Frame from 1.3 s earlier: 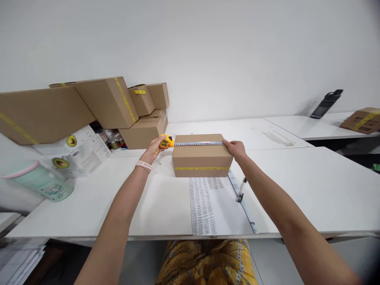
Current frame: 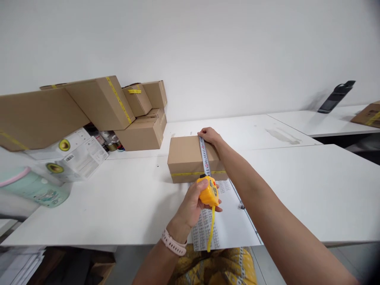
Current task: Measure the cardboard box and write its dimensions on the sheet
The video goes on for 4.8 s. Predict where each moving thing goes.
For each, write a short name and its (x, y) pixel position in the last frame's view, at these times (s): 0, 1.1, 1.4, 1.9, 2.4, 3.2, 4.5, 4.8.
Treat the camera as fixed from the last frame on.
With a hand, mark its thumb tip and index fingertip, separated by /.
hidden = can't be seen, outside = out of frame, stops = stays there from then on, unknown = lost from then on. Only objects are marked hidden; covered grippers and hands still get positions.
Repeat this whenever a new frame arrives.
yellow tape measure: (208, 192) (161, 165) (197, 204) (205, 206) (204, 206) (207, 239) (197, 203) (193, 203)
cardboard box with yellow tape: (196, 158) (199, 149) (199, 146) (198, 146) (198, 146) (198, 160) stops
black and clear pen: (242, 207) (242, 207) (242, 207) (242, 207) (242, 207) (242, 207) (252, 194) (276, 198)
left hand: (209, 179)/(215, 183) (168, 164)/(166, 157) (202, 204)/(201, 190) (211, 207)/(208, 195) (210, 211)/(206, 196) (214, 258)/(207, 219) (197, 209)/(201, 194) (241, 242)/(239, 210)
right hand: (198, 135)/(201, 137) (221, 129)/(220, 131) (217, 128)/(211, 127) (210, 130)/(201, 127) (209, 132)/(203, 125) (242, 160)/(229, 147) (251, 187)/(248, 183) (263, 187)/(261, 190)

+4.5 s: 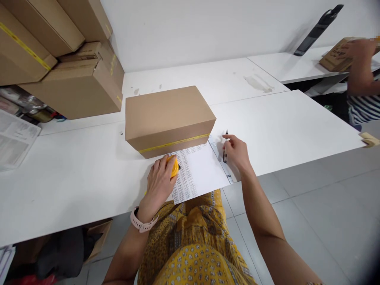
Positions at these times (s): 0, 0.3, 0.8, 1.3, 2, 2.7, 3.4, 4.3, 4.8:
black and clear pen: (226, 147) (248, 148) (229, 139) stops
left hand: (174, 172)/(176, 158) (214, 189)/(213, 164) (222, 185)/(215, 159) (220, 181)/(216, 159) stops
right hand: (225, 141)/(222, 137) (238, 139)/(235, 142) (207, 144)/(210, 145) (206, 141)/(212, 145) (205, 142)/(212, 146) (207, 141)/(213, 145) stops

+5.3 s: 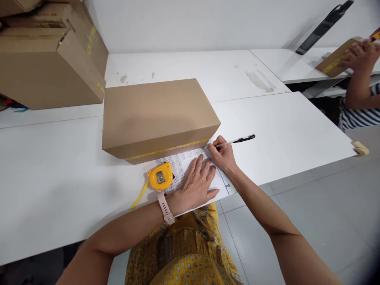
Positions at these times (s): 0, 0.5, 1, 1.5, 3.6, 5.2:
yellow tape measure: (161, 177) (161, 177) (161, 177) (157, 173) (78, 110) (200, 194)
black and clear pen: (232, 142) (231, 142) (240, 148) (228, 158) stops
left hand: (218, 189)/(213, 166) (219, 190)/(213, 167) (218, 190)/(214, 167) (187, 183)/(186, 173) (62, 95)/(73, 107) (210, 204)/(209, 185)
right hand: (209, 145)/(215, 149) (209, 145)/(215, 149) (227, 135)/(226, 134) (240, 140)/(237, 126) (197, 96)/(200, 103) (210, 129)/(189, 120)

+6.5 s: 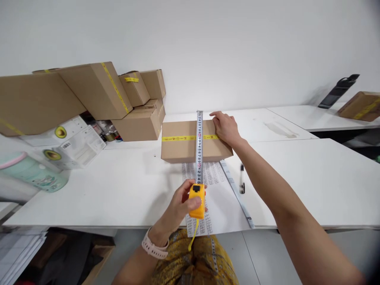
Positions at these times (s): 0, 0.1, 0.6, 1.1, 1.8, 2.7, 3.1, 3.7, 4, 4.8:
yellow tape measure: (197, 200) (200, 203) (211, 204) (215, 216) (222, 230) (190, 215) (181, 186) (178, 190) stops
cardboard box with yellow tape: (195, 141) (195, 141) (194, 141) (190, 142) (194, 151) stops
black and clear pen: (242, 179) (242, 179) (242, 179) (242, 179) (242, 179) (242, 179) (241, 178) (230, 188) (227, 181) (230, 183)
left hand: (200, 197)/(200, 187) (204, 200)/(203, 191) (216, 203)/(212, 192) (226, 229)/(213, 199) (231, 251)/(219, 213) (193, 224)/(191, 196) (188, 197)/(192, 187) (215, 227)/(212, 201) stops
right hand: (216, 119)/(208, 117) (215, 121)/(205, 114) (210, 123)/(199, 119) (207, 123)/(205, 119) (249, 150)/(230, 144) (247, 177)/(246, 172) (240, 173)/(239, 168) (222, 180)/(213, 183) (205, 179)/(209, 180) (209, 180)/(215, 185)

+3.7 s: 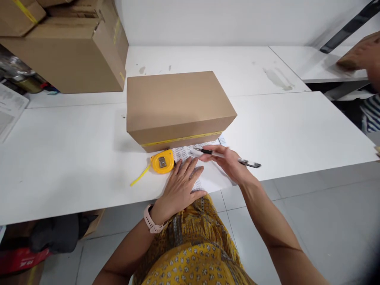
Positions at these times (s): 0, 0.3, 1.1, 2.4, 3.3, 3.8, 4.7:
black and clear pen: (229, 157) (221, 146) (223, 147) (224, 146) (226, 142) (223, 140) (221, 141)
right hand: (222, 150)/(207, 152) (196, 146)/(199, 146) (200, 147)/(207, 151) (201, 146)/(209, 150) (203, 144)/(206, 146) (199, 144)/(206, 147) (198, 144)/(205, 148)

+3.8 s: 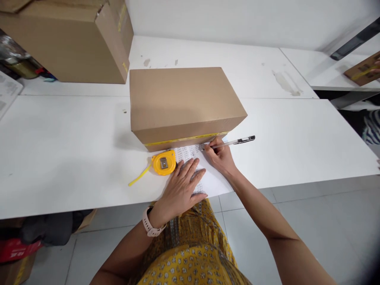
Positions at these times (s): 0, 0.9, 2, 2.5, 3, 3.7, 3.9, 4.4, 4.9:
yellow tape measure: (164, 162) (164, 162) (164, 162) (164, 162) (164, 162) (164, 162) (164, 162) (165, 161) (191, 200)
black and clear pen: (229, 143) (227, 144) (228, 144) (229, 144) (228, 144) (237, 143) (257, 156) (236, 157) (241, 164)
right hand: (204, 145)/(210, 150) (203, 146)/(209, 150) (204, 147)/(209, 151) (205, 146)/(210, 150) (205, 146)/(211, 150) (211, 143)/(215, 149) (232, 141)/(231, 143) (249, 151)/(240, 139) (213, 193)/(200, 189)

